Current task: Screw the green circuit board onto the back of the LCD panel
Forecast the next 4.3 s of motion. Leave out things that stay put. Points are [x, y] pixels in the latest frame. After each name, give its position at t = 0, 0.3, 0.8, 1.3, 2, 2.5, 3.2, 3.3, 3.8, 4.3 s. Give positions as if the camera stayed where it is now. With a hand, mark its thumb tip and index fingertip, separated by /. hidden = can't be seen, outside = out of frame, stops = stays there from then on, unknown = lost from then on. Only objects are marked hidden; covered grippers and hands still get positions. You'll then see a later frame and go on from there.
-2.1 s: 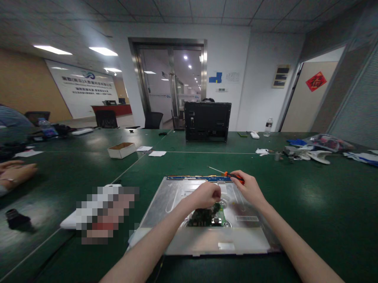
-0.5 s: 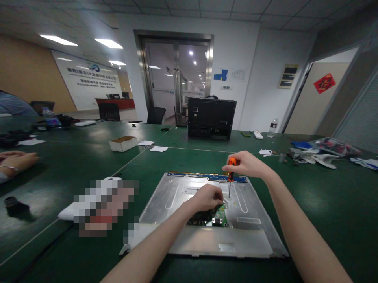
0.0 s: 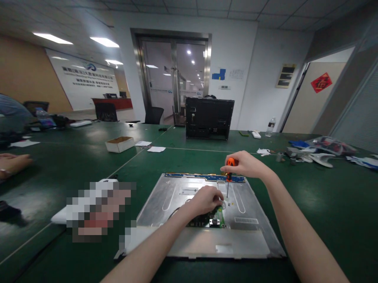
orange and black screwdriver: [229, 175] [235, 169] [240, 167] [237, 169] [236, 169] [235, 169] [227, 181] [226, 182] stops
left hand: [220, 203]/[223, 203] [224, 205]/[226, 202] [218, 194]/[221, 196] [215, 196]/[221, 197] [220, 201]/[220, 205] [216, 202]/[219, 206] stops
right hand: [221, 170]/[229, 172] [228, 164]/[236, 168] [232, 161]/[240, 164] [229, 163]/[237, 166] [228, 163]/[237, 166] [227, 165]/[235, 167] [221, 179]/[226, 177] [221, 182]/[225, 180] [221, 185]/[224, 183] [221, 185]/[223, 182]

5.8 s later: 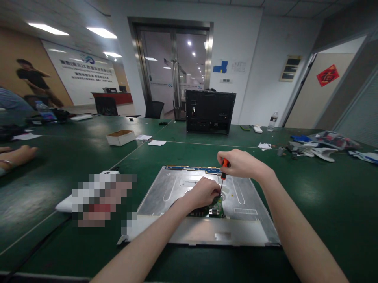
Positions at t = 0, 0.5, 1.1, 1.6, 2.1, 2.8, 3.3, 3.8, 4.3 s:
right hand: [223, 169]/[222, 167] [225, 172]/[222, 170] [226, 171]/[222, 169] [223, 174]/[215, 170] [223, 178]/[219, 171] [226, 172]/[221, 168] [223, 173]/[220, 168] [218, 174]/[219, 167] [220, 174]/[222, 168]

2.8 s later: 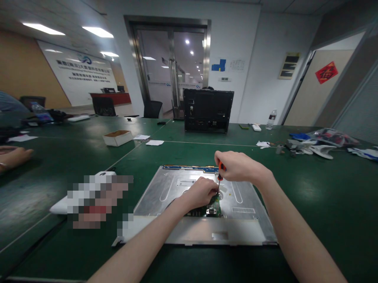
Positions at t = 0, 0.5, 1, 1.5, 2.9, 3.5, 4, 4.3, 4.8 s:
right hand: [223, 171]/[218, 168] [220, 172]/[217, 167] [215, 173]/[216, 167] [217, 173]/[218, 168] [216, 165]/[222, 164] [215, 165]/[219, 161] [219, 167]/[220, 164] [218, 173]/[220, 169] [215, 170]/[221, 168]

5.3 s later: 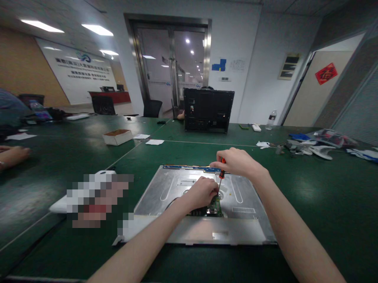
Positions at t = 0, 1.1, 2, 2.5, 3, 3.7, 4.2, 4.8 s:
left hand: [214, 192]/[216, 195] [209, 181]/[210, 183] [213, 192]/[217, 196] stops
right hand: [212, 165]/[222, 166] [222, 171]/[218, 167] [213, 168]/[223, 168] [214, 167]/[222, 167] [222, 170]/[218, 167] [220, 169]/[219, 167] [206, 165]/[216, 166] [214, 175]/[215, 162]

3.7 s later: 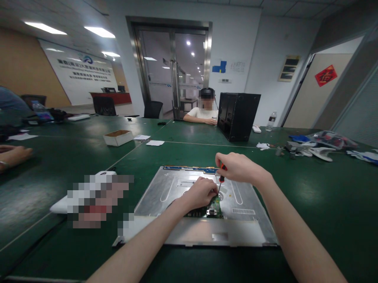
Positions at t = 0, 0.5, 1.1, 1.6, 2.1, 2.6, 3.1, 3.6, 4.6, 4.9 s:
right hand: [220, 170]/[219, 168] [205, 166]/[216, 167] [214, 176]/[215, 163] [214, 166]/[220, 169] [212, 176]/[219, 169] [220, 175]/[220, 171] [220, 175]/[217, 169] [223, 174]/[217, 168] [216, 171]/[221, 170] [221, 175]/[214, 167]

